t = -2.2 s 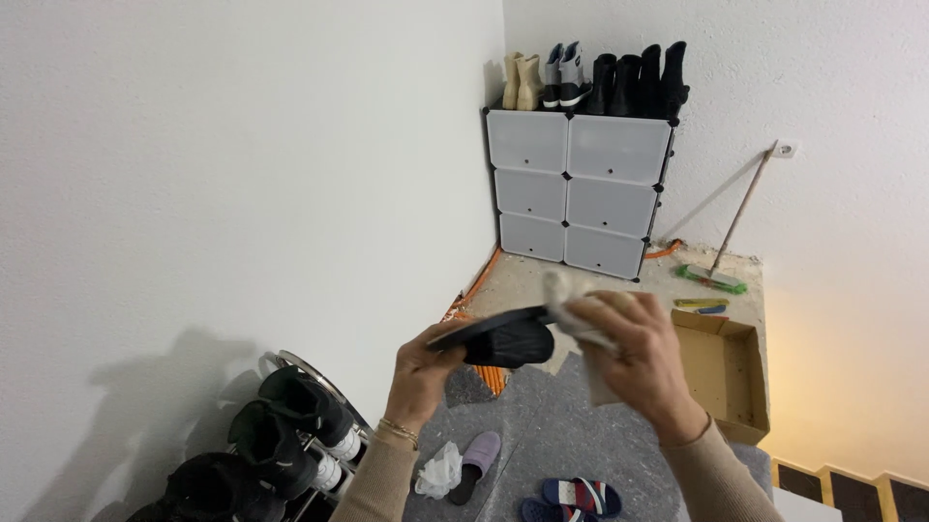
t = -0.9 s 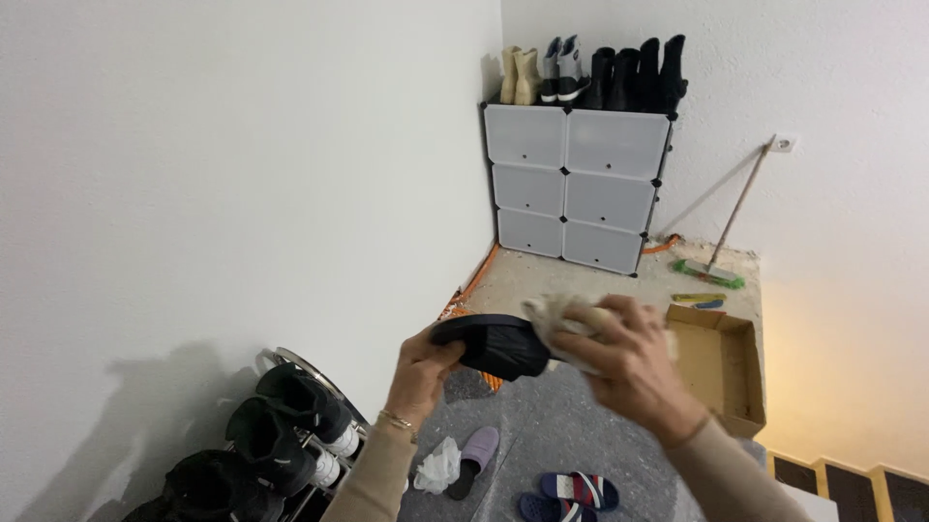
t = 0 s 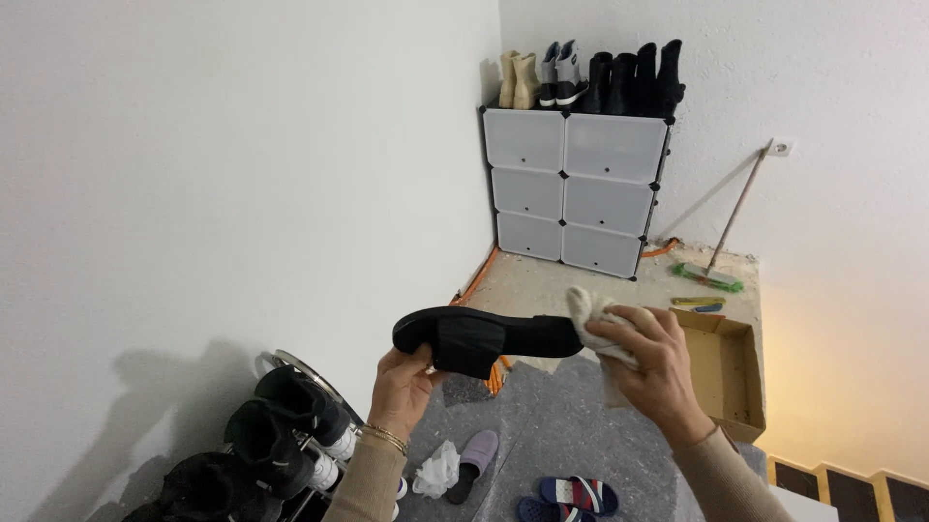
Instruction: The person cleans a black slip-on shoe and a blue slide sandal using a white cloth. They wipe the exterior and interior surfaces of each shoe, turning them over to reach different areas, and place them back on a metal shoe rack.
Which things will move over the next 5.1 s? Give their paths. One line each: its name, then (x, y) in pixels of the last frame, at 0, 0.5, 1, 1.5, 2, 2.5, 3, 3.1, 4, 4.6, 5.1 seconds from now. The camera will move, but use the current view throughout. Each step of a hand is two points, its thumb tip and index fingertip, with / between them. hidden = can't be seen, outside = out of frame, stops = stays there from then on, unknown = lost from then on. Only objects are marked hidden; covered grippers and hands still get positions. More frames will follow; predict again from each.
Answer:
black slide sandal: (486, 338) (493, 320) (511, 308) (513, 302) (504, 303) (510, 324) (515, 365) (537, 416) outside outside outside
white cloth: (599, 331) (615, 327) (604, 309) (594, 292) (564, 314) (581, 309) (607, 389) (640, 369) outside outside outside
left hand: (426, 347)/(433, 339) (434, 342)/(446, 338) (466, 350)/(475, 347) (480, 355)/(492, 348) (475, 357)/(489, 348) (483, 369)/(495, 366) (472, 408)/(484, 406) (472, 438)/(473, 474) outside outside outside
right hand: (596, 350)/(586, 330) (625, 320)/(624, 295) (601, 315)/(617, 283) (591, 303)/(598, 273) (563, 344)/(562, 311) (577, 352)/(555, 325) (603, 378)/(596, 351) (632, 341)/(626, 324) outside outside outside

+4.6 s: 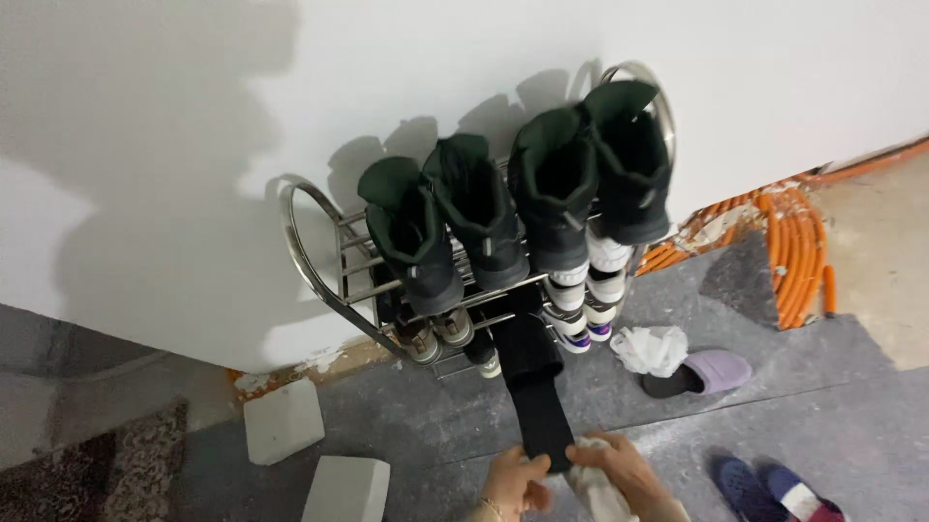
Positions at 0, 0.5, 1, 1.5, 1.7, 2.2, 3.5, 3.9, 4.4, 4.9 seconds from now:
black slide sandal: (534, 389) (506, 336) (495, 312) (490, 310) (496, 301) (496, 301) hidden hidden hidden hidden
white cloth: (597, 484) (580, 430) (599, 429) (613, 441) (613, 442) (682, 466) outside outside outside outside
blue slide sandal with striped straps: (746, 490) (746, 490) (746, 490) (746, 490) (746, 490) (746, 490) (706, 508) outside outside outside
left hand: (545, 458)/(541, 457) (513, 373)/(514, 367) (491, 328)/(488, 328) (482, 323)/(481, 329) (488, 332)/(487, 341) (665, 465)/(651, 443) outside outside outside outside
right hand: (572, 451)/(576, 443) (579, 405)/(574, 403) (605, 406)/(600, 407) (621, 418)/(614, 412) (623, 420)/(609, 415) (707, 450)/(693, 442) outside outside outside outside

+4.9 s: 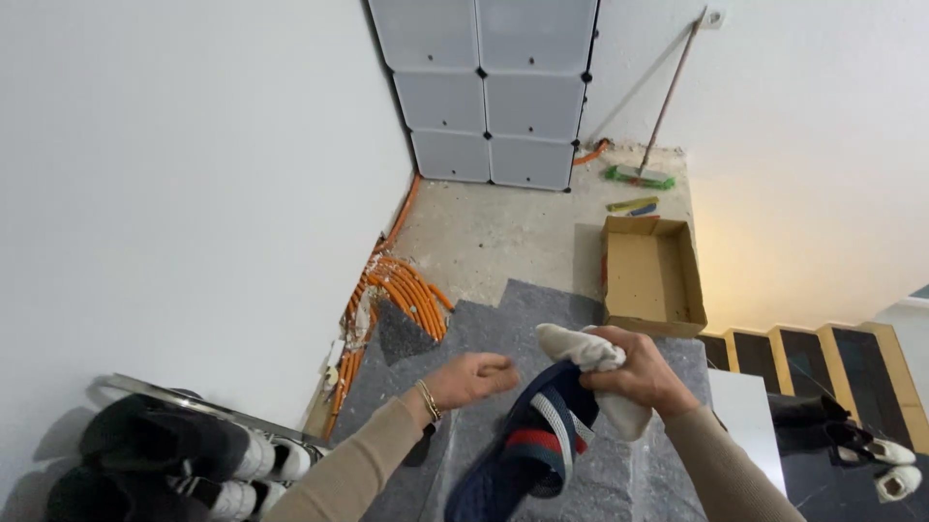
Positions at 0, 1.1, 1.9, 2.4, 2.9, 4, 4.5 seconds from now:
white cloth: (595, 365) (621, 299) (615, 325) (611, 323) (618, 302) (623, 369) (608, 346)
blue slide sandal with striped straps: (525, 447) (539, 403) (550, 386) (552, 372) (558, 363) (541, 299) (533, 295)
left hand: (513, 380)/(511, 363) (515, 325)/(518, 331) (528, 331)/(525, 322) (523, 331)/(526, 319) (530, 324)/(525, 324) (480, 300)/(486, 279) (478, 305)/(488, 289)
right hand: (586, 381)/(580, 340) (575, 344)/(548, 327) (583, 360)/(549, 331) (572, 365)/(541, 326) (586, 345)/(555, 315) (594, 402)/(634, 344) (601, 368)/(611, 321)

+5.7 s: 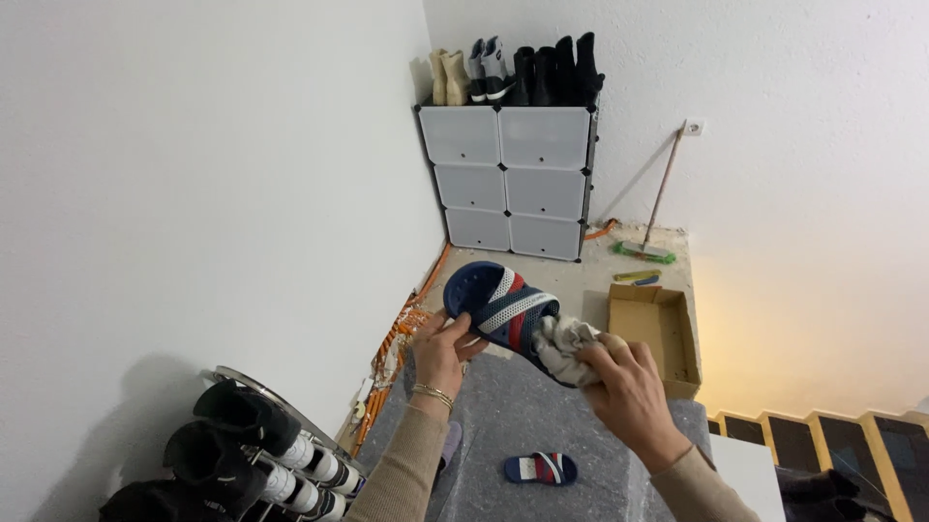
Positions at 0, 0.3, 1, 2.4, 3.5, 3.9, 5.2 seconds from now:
white cloth: (568, 349) (563, 345) (563, 345) (575, 353) (606, 340) (568, 325) (544, 337)
blue slide sandal with striped straps: (514, 316) (520, 314) (519, 322) (517, 313) (525, 334) (538, 359) (550, 372)
left hand: (463, 315)/(469, 303) (474, 319)/(481, 307) (477, 326)/(482, 315) (470, 313)/(475, 303) (471, 313)/(478, 312) (493, 317)/(497, 317) (500, 326)/(502, 321)
right hand: (587, 381)/(581, 353) (567, 361)/(567, 331) (570, 367)/(569, 339) (600, 385)/(593, 363) (629, 376)/(620, 341) (599, 335)/(586, 334) (581, 341)/(566, 343)

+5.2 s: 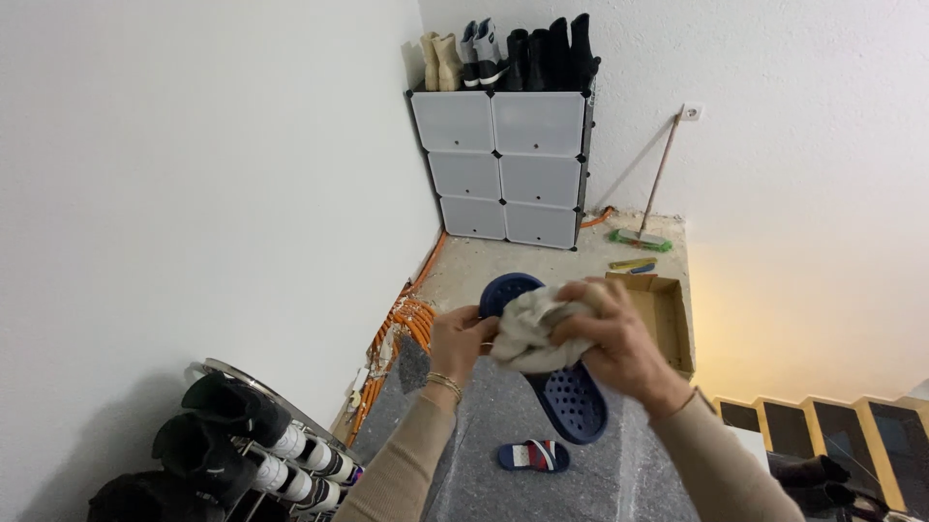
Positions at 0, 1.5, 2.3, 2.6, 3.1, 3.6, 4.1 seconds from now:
white cloth: (539, 328) (528, 370) (570, 334) (569, 314) (582, 323) (576, 326) (567, 310)
blue slide sandal with striped straps: (546, 362) (524, 320) (508, 331) (530, 350) (525, 352) (516, 341) (505, 323)
left hand: (495, 317)/(498, 312) (488, 318)/(491, 313) (457, 310)/(462, 299) (488, 320)/(492, 309) (486, 320)/(485, 307) (463, 314)/(465, 300) (453, 314)/(454, 301)
right hand: (575, 331)/(560, 334) (550, 383)/(537, 391) (609, 359)/(590, 345) (607, 340)/(588, 323) (618, 335)/(592, 320) (608, 343)/(588, 326) (602, 328)/(580, 308)

